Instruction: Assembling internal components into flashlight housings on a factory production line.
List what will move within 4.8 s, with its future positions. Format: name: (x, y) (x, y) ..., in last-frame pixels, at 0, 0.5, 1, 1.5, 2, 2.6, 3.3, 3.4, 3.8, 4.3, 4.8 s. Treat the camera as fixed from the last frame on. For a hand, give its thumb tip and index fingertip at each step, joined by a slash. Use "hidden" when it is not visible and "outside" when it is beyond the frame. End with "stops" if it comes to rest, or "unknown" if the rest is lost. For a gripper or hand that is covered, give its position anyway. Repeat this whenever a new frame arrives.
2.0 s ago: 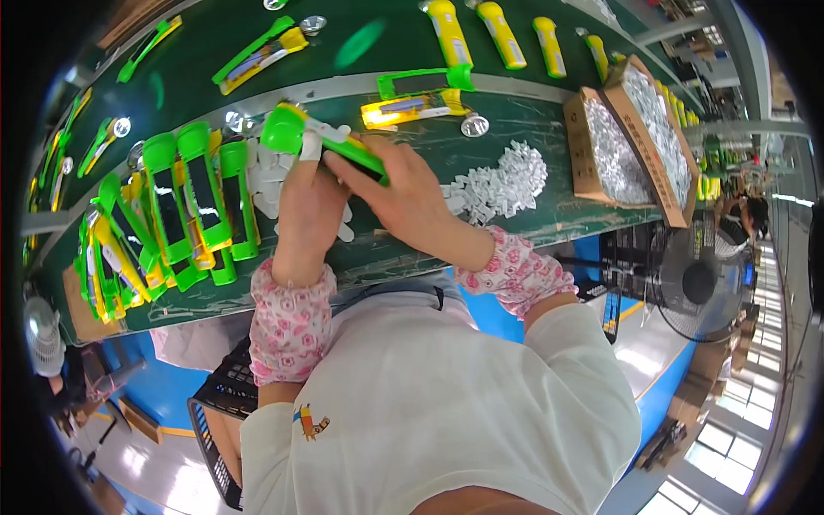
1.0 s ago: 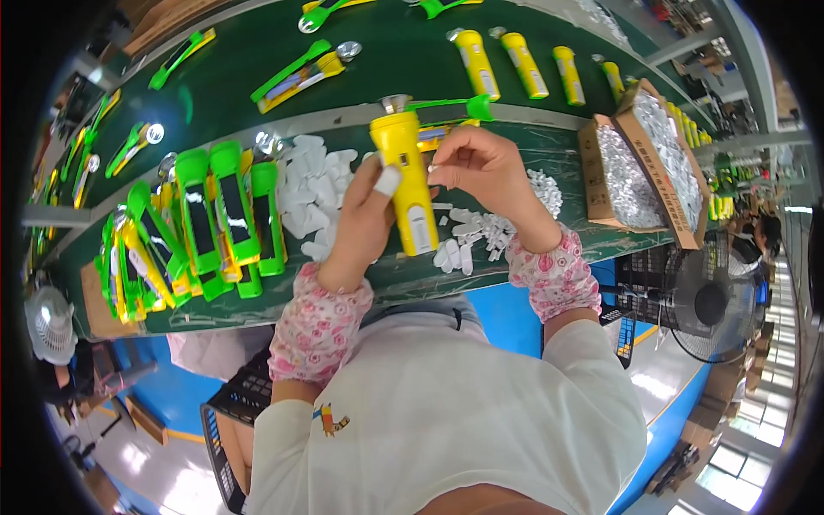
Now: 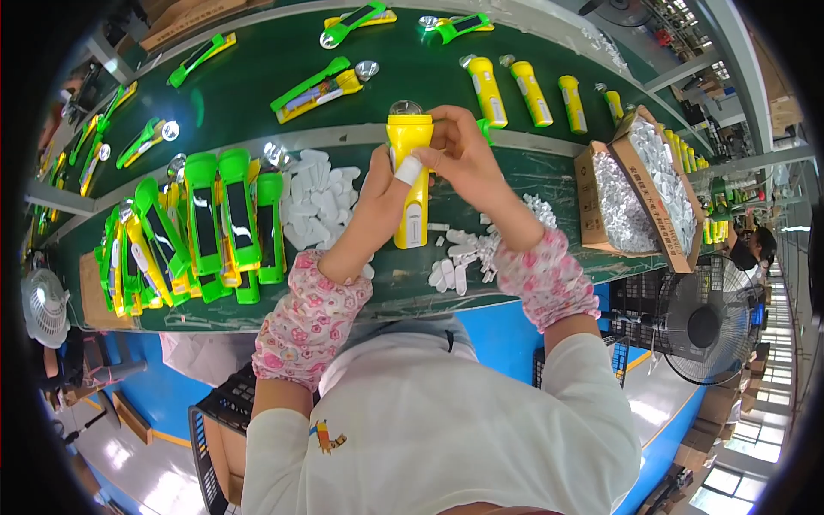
yellow and green flashlight: (411, 178) (434, 81) stops
yellow and green flashlight: (461, 26) (475, 36) (430, 73) (291, 160) (329, 191) (361, 201) (358, 188) (356, 190) (346, 192) (357, 215) (349, 199)
white oval plastic cover: hidden hidden hidden hidden (420, 202) (379, 208) hidden hidden hidden hidden hidden
left hand: (411, 161)/(413, 150) (436, 68)/(423, 70) (426, 71)/(444, 72) (287, 142)/(305, 119) (313, 178)/(355, 155) (368, 204)/(377, 169) (347, 174)/(364, 156) (343, 171)/(353, 156) (350, 177)/(367, 165) (334, 187)/(355, 189) (324, 176)/(353, 169)
right hand: (417, 154)/(430, 117) (496, 37)/(487, 22) (453, 105)/(473, 95) (367, 244)/(360, 224) (434, 183)/(421, 170) (375, 196)/(378, 182) (408, 214)/(411, 167) (412, 211)/(402, 172) (393, 225)/(378, 180) (398, 267)/(387, 222) (478, 230)/(477, 220)

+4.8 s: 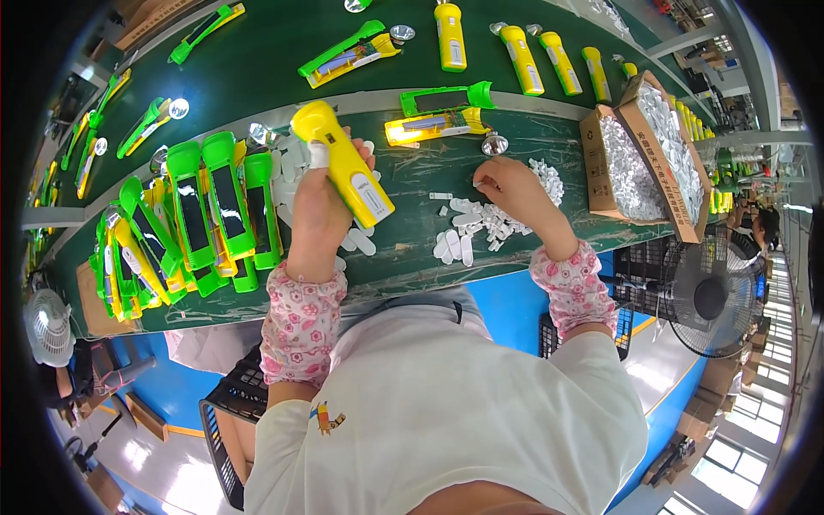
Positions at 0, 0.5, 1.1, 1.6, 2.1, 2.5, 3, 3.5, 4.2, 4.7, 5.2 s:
yellow and green flashlight: (342, 164) (368, 179) (370, 191) (379, 106) (447, 28) (427, 34) (424, 42) stops
yellow and green flashlight: (348, 54) (348, 54) (348, 54) (348, 54) (384, 56) (351, 38) (368, 125) (309, 138) (353, 129) (380, 134) (365, 135)
white oval plastic cover: hidden hidden hidden hidden hidden hidden hidden hidden (347, 130) (370, 137) (327, 139)
left hand: (315, 142)/(346, 132) (356, 154)/(379, 141) (394, 188)/(386, 150) (400, 91)/(389, 89) (365, 81)/(356, 50) (366, 52)/(344, 55) (370, 114)/(352, 108) (279, 131)/(314, 122) (308, 117)/(353, 91) (362, 141)/(363, 112) (334, 126)/(348, 108)
right hand: (483, 190)/(481, 180) (472, 193)/(470, 183) (408, 173)/(407, 166) (408, 135)/(411, 97) (433, 46)/(458, 36) (419, 52)/(438, 42) (389, 87)/(381, 101) (366, 157)/(354, 147) (361, 139)/(354, 109) (388, 155)/(372, 126) (411, 155)/(406, 122)

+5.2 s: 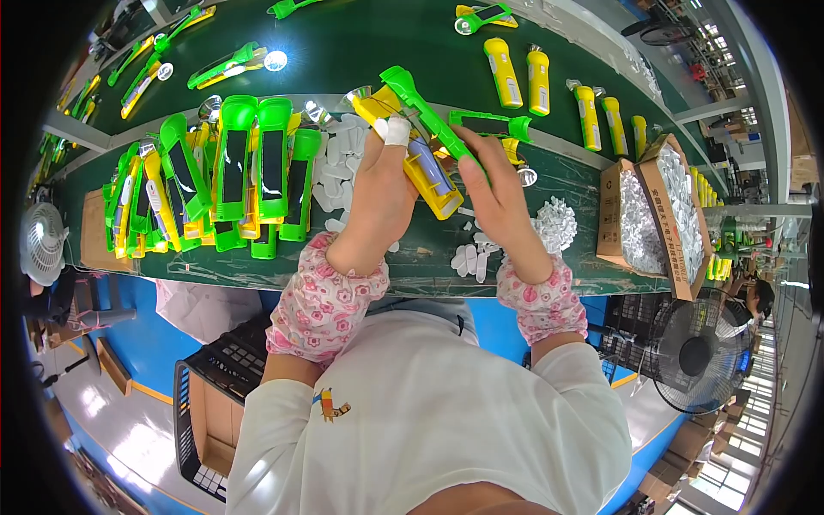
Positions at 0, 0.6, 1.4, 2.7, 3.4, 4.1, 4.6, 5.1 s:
yellow and green flashlight: (418, 139) (414, 140) (413, 137) (386, 151) (442, 164) (458, 73) (440, 41) (433, 54)
yellow and green flashlight: (485, 17) (485, 17) (485, 17) (485, 17) (485, 17) (485, 17) (514, 29) (521, 27)
left hand: (398, 121)/(412, 110) (414, 155)/(411, 123) (414, 141)/(412, 122) (354, 120)/(391, 130) (437, 167)/(432, 139) (454, 56)/(454, 57) (430, 41)/(422, 40) (468, 52)/(473, 60)
right hand: (459, 166)/(458, 136) (460, 177)/(453, 143) (438, 191)/(446, 145) (496, 221)/(498, 209) (455, 161)/(456, 150) (507, 44)/(507, 31) (528, 38)/(520, 27) (511, 56)/(525, 33)

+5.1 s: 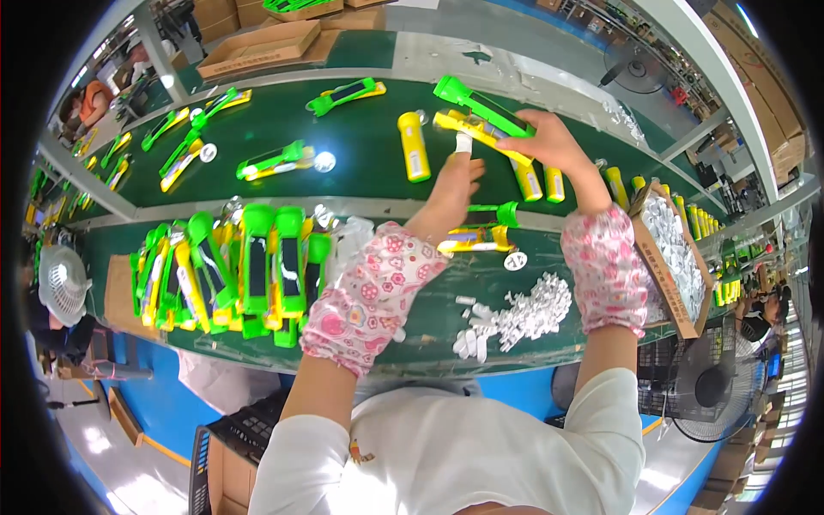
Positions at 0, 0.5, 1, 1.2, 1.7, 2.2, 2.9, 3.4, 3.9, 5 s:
yellow and green flashlight: (485, 120) (389, 195) (443, 325) (405, 303) (368, 259) (407, 259) (384, 249) (386, 246) (384, 250) (353, 251)
white oval plastic cover: hidden hidden hidden hidden hidden (402, 255) (375, 249) (370, 258) hidden hidden
left hand: (448, 145)/(455, 150) (371, 182)/(405, 170) (431, 308)/(452, 298) (389, 287)/(421, 278) (328, 248)/(367, 229) (373, 257)/(400, 233) (363, 254)/(376, 230) (365, 243)/(372, 224) (362, 242)/(379, 230) (343, 232)/(361, 232)
right hand: (484, 145)/(496, 116) (471, 218)/(468, 189) (412, 218)/(395, 226) (438, 221)/(434, 215) (421, 278)/(423, 269) (419, 260)/(406, 234) (416, 283)/(422, 222) (425, 257)/(419, 235) (415, 274)/(408, 238) (509, 295)/(508, 282)

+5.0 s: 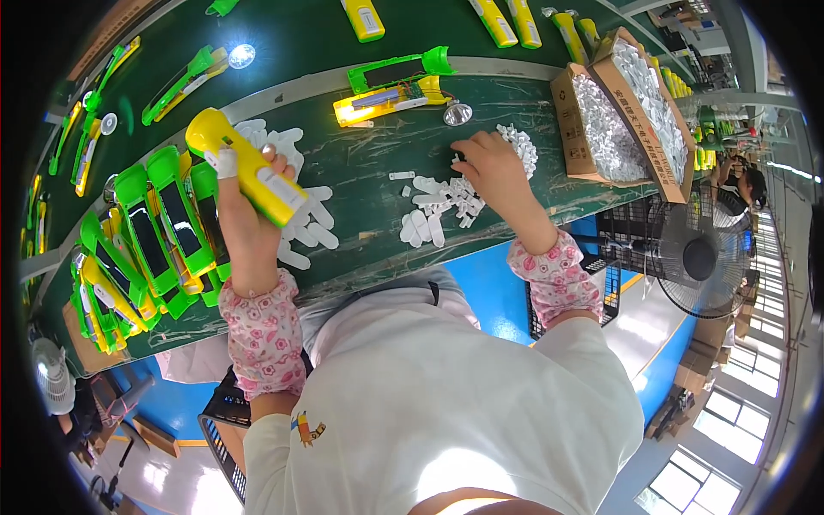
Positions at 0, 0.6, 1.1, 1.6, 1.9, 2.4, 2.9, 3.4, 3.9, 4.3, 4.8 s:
yellow and green flashlight: (247, 167) (339, 163) (340, 160) (338, 149) (361, 18) (411, 3) stops
yellow and green flashlight: (184, 84) (184, 84) (184, 84) (184, 84) (184, 84) (228, 56) (218, 168) (213, 224) (221, 214) (229, 257) (246, 189)
white oval plastic cover: hidden hidden hidden hidden hidden hidden hidden hidden (363, 119) (307, 163) (291, 141)
left hand: (226, 152)/(252, 140) (320, 160)/(319, 131) (337, 167)/(315, 149) (317, 137)/(318, 120) outside/(326, 0) (231, 81)/(230, 52) (221, 102)/(253, 138) (176, 175)/(240, 134) (230, 147)/(271, 115) (287, 175)/(307, 111) (277, 144)/(301, 111)
right hand: (460, 165)/(456, 149) (353, 157)/(352, 141) (345, 148)/(339, 138) (339, 142)/(343, 100) (360, 49)/(363, 13) (393, 16)/outside (317, 99)/(308, 18) (291, 153)/(292, 134) (367, 120)/(365, 109) (314, 162)/(294, 144) (362, 212)/(344, 113)

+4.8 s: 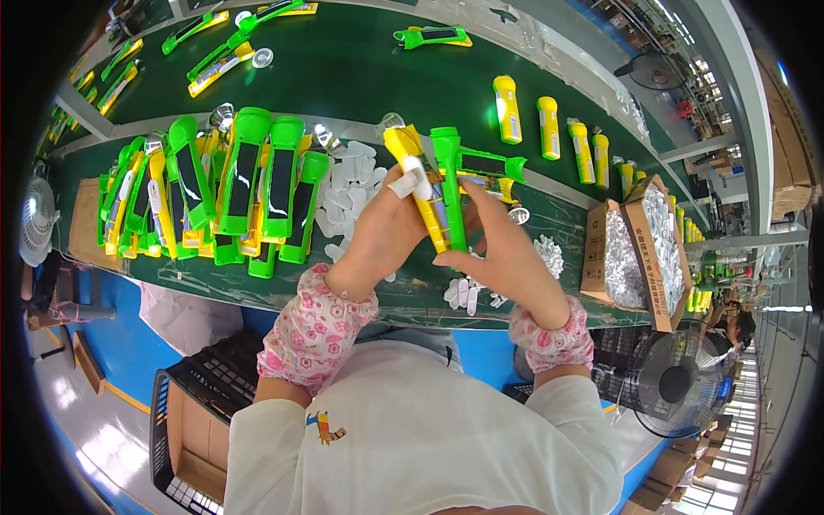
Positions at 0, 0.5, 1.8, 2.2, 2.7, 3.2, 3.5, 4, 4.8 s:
yellow and green flashlight: (431, 188) (429, 194) (347, 190) (364, 188) (380, 200) (410, 206) (433, 200) (452, 206) (442, 87)
white oval plastic cover: (417, 178) (398, 174) hidden hidden hidden hidden hidden hidden hidden
left hand: (411, 173)/(429, 160) (411, 176)/(427, 163) (368, 161)/(385, 170) (368, 166)/(387, 162) (378, 174)/(395, 164) (399, 188)/(415, 177) (422, 190)/(437, 179) (455, 209)/(449, 179) (443, 76)/(437, 79)
right hand: (444, 255)/(464, 178) (461, 216)/(463, 185) (512, 258)/(512, 246) (499, 255)/(502, 252) (489, 251)/(498, 244) (495, 246)/(500, 238) (490, 223)/(492, 218) (464, 197)/(467, 185) (492, 65)/(490, 38)

